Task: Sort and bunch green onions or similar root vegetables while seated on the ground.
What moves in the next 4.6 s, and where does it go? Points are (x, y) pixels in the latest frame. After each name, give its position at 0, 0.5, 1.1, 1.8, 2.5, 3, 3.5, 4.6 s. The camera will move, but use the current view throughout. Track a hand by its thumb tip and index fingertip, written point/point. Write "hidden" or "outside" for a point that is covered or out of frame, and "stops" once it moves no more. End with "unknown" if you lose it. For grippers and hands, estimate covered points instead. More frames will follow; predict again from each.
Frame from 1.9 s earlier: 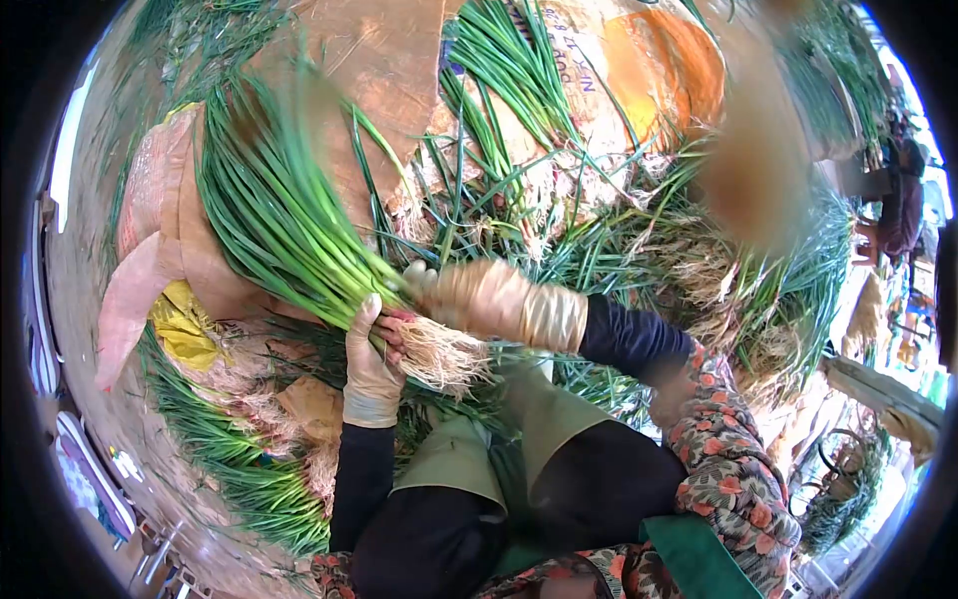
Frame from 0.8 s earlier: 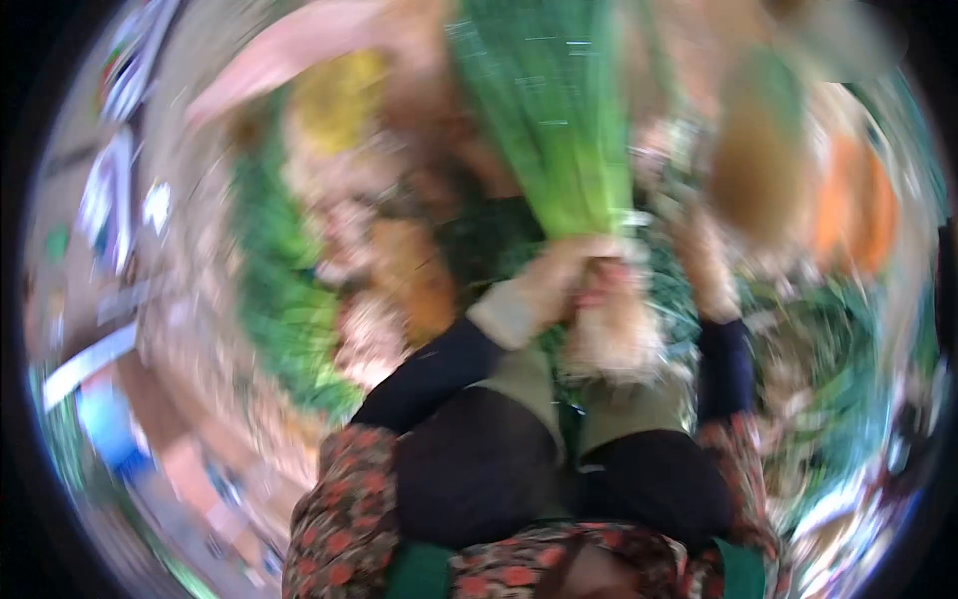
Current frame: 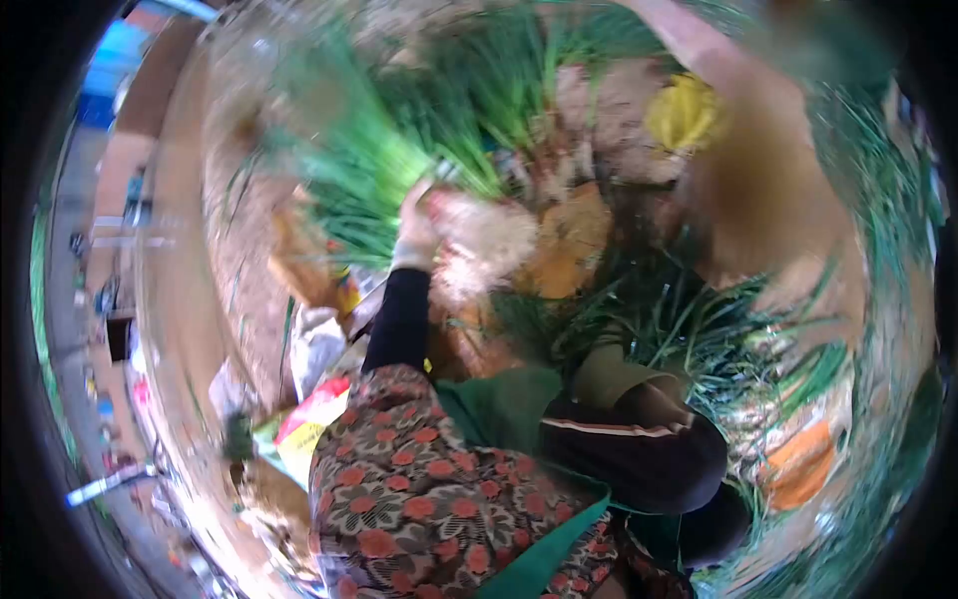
thick bunch of cleaned green onions: (386, 162) (517, 182) stops
brown woven sack: (778, 210) (778, 210) (801, 224) (710, 106) (748, 142) stops
handful of loose green onions: hidden (836, 387) (859, 398) (824, 372) (811, 297) stops
small bunch of green onions: hidden hidden hidden hidden hidden (805, 319) (798, 327) (668, 117)
left hand: (436, 187)/(439, 169) (418, 230)/(422, 235) (806, 224)/(821, 200) (665, 88)/(659, 78) (657, 370)/(649, 361) (784, 329)/(783, 336) (776, 337)/(774, 354) (667, 168)/(663, 139)
right hand: (684, 438)/(697, 417) (782, 409)/(787, 400) (854, 286)/(861, 270) (814, 380)/(819, 383) (820, 380)/(821, 373) (783, 358)/(781, 351) (772, 457)/(773, 446) (756, 355)/(755, 355)

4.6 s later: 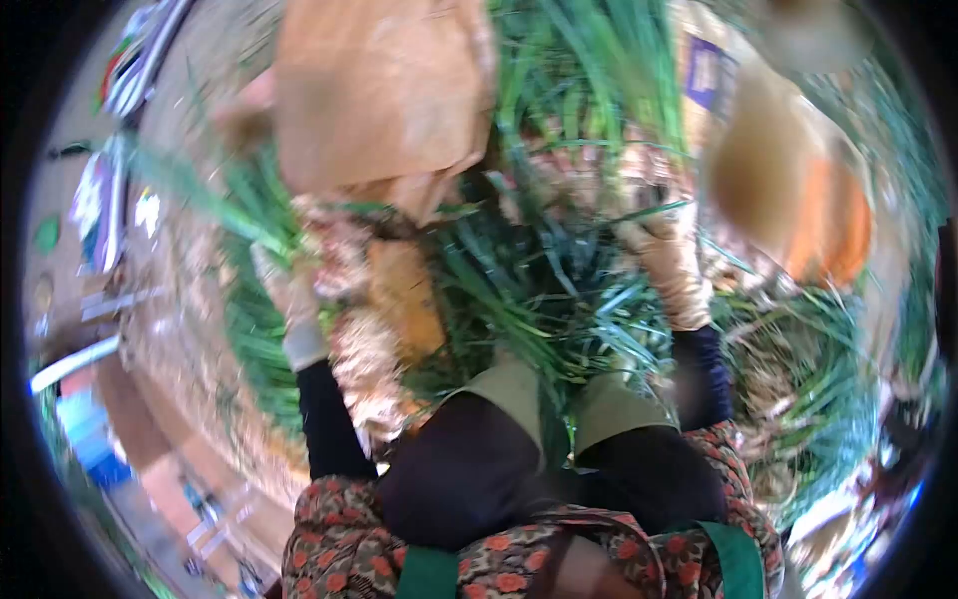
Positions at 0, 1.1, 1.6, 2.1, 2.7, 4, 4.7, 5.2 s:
handful of loose green onions: (636, 82) (648, 78) (680, 124) (680, 124) (680, 124) (688, 124) hidden hidden
medium bunch of green onions: hidden (564, 158) (586, 182) (590, 186) (586, 184) (580, 183) (598, 207) (627, 204)
left hand: (307, 242)/(290, 222) (582, 196)/(593, 202) (612, 226)/(614, 234) (590, 222)/(598, 238) (598, 223)/(616, 248) (592, 220)/(598, 228) (626, 249)/(630, 255) (619, 234)/(613, 258)
right hand: (623, 232)/(624, 231) (650, 158)/(661, 148) (626, 186)/(622, 183) (620, 202)/(610, 208) (603, 213)/(607, 214) (675, 207)/(683, 200) (633, 213)/(618, 213) (659, 195)/(657, 209)

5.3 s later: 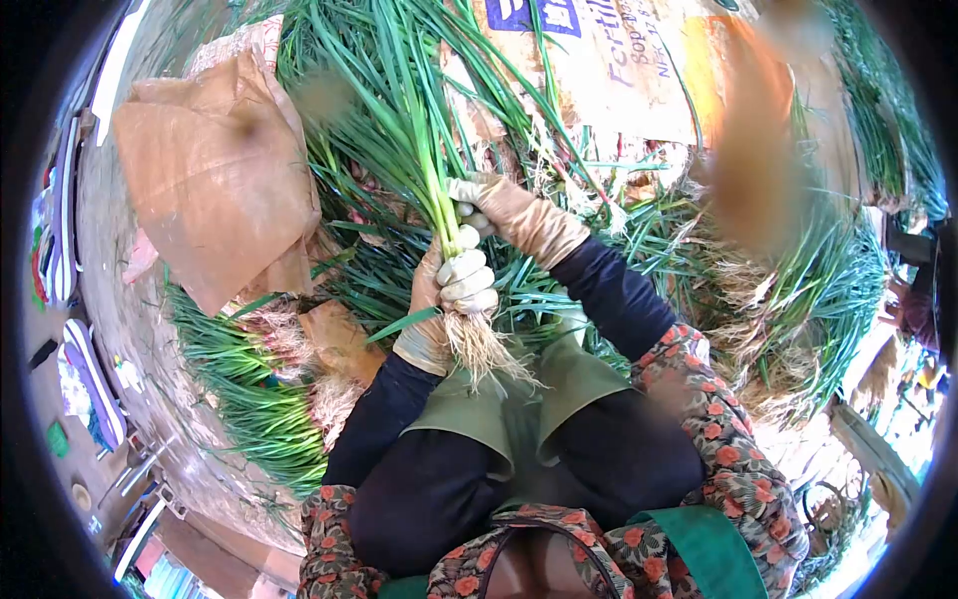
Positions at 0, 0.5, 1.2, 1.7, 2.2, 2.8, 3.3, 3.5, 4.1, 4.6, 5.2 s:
white and orange fertilizer sack with purple logo: (617, 60) (617, 60) (617, 60) (617, 60) (617, 60) (617, 60) (617, 60) (617, 60) (617, 60) (612, 41) (234, 14)
medium bunch of green onions: (434, 195) (386, 198) (415, 211) (402, 211) (434, 217) (398, 216) (398, 209) (387, 215) (342, 185) (315, 199) (205, 326)
left hand: (442, 229)/(444, 256) (417, 233)/(437, 250) (471, 245)/(473, 248) (445, 239)/(462, 220) (482, 249)/(491, 249) (441, 241)/(457, 250) (443, 255)/(459, 252) (426, 264)/(447, 259) (381, 230)/(394, 234) (349, 251)/(367, 238) (244, 324)/(254, 292)
right hand: (451, 177)/(457, 196) (503, 232)/(512, 223) (499, 222)/(497, 212) (513, 221)/(524, 220) (505, 276)/(502, 257) (482, 238)/(487, 230) (722, 205)/(717, 191) (811, 294)/(824, 287) (596, 305)/(576, 289) (649, 92)/(645, 87) unknown

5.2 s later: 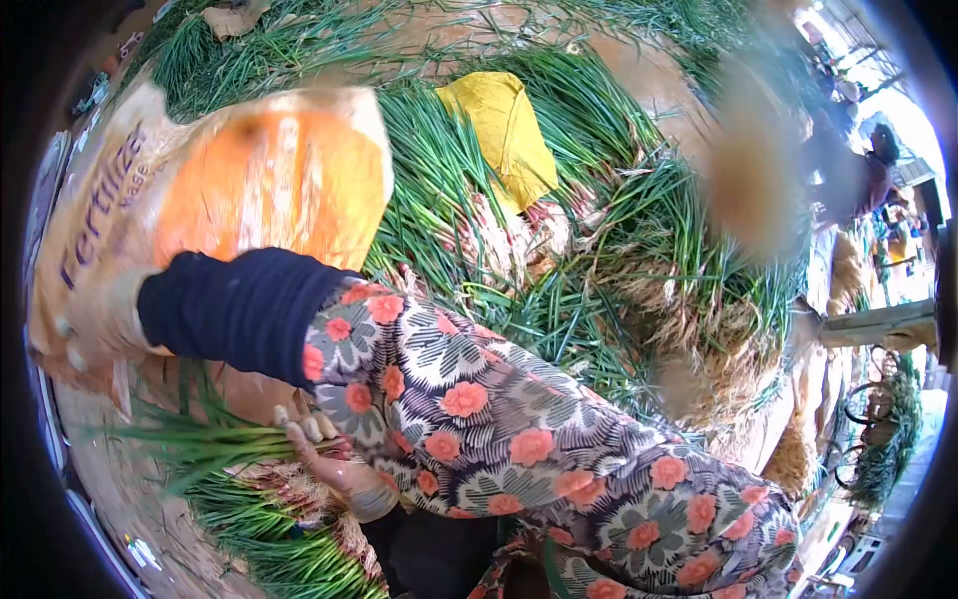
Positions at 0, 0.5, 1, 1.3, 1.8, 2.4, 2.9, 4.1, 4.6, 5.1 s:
white and orange fertilizer sack with purple logo: (202, 202) (248, 259) stops
medium bunch of green onions: (247, 445) (217, 511) outside outside hidden hidden hidden hidden hidden hidden
yellow sack: (506, 132) (506, 132) (506, 132) (506, 132) (506, 132) (506, 132) (480, 121) (444, 135) stops
large armful of green onions: (584, 112) (584, 112) (584, 112) (584, 112) (584, 112) (584, 112) (584, 112) (576, 120) (558, 131) (445, 117)
left hand: (286, 427)/(288, 405) (213, 480)/(236, 473) outside (361, 583)/(362, 573) (331, 521)/(329, 519) (565, 165)/(570, 152) (505, 153)/(498, 144) (565, 142)/(556, 164) (540, 128)/(543, 145) (443, 192)/(445, 202)
right hand: (113, 353)/(105, 323) (354, 463)/(356, 461) (672, 361)/(662, 357) (652, 376)/(647, 374) (636, 246)/(636, 245) (647, 206)/(655, 211) (653, 205)/(662, 210) (634, 119)/(637, 130) (587, 142)/(590, 151) (489, 167)/(487, 177)

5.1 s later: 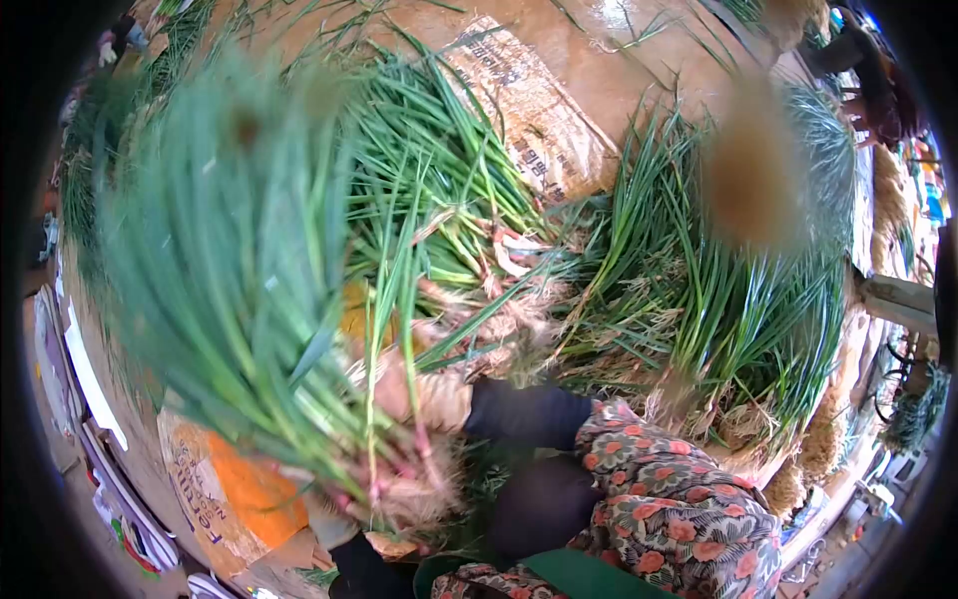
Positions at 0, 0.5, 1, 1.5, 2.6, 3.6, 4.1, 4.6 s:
large armful of green onions: (269, 307) (264, 377) (260, 390) (262, 394) (262, 394) (262, 394) hidden hidden
large armful of green onions: (442, 187) (442, 187) (442, 187) (442, 187) (442, 187) (427, 229) (223, 411) (244, 422)
muddy white printed sack: (531, 112) (531, 112) (452, 127) (219, 431) (514, 133) (481, 211) stops
left hand: (312, 464)/(325, 443) (290, 490)/(287, 485) (298, 484)/(291, 478) (270, 561)/(251, 535) (440, 347)/(450, 344) (411, 339)/(413, 329) (299, 572)/(294, 546) (303, 512)/(289, 497)
right hand: (346, 384)/(361, 361) (544, 158)/(537, 152) (478, 171)/(486, 168) (270, 471)/(267, 448) (553, 162)/(555, 146) (453, 309)/(445, 285) (300, 474)/(285, 455) (267, 499)/(255, 472)

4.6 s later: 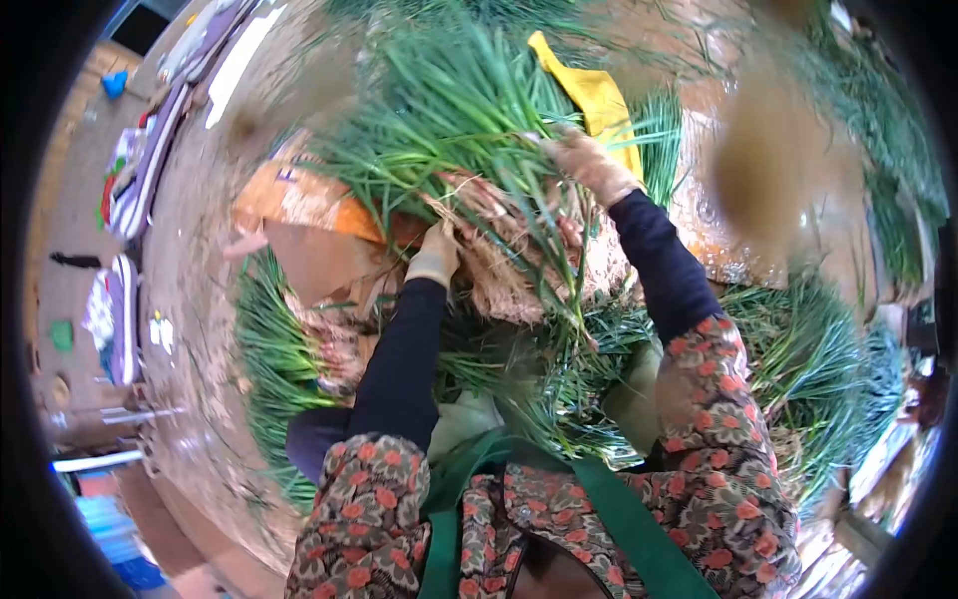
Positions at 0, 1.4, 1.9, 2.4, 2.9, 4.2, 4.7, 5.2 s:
large armful of green onions: (464, 150) (447, 178) stops
thin bunch of green onions: hidden hidden hidden hidden (350, 311) (340, 321) (339, 320) (318, 320)
left hand: (456, 222)/(447, 210) (349, 392)/(370, 370) (397, 375)/(412, 377) (426, 418)/(429, 415) (365, 364)/(376, 366) (355, 359)/(373, 354) (341, 362)/(353, 368) (337, 355)/(352, 352)

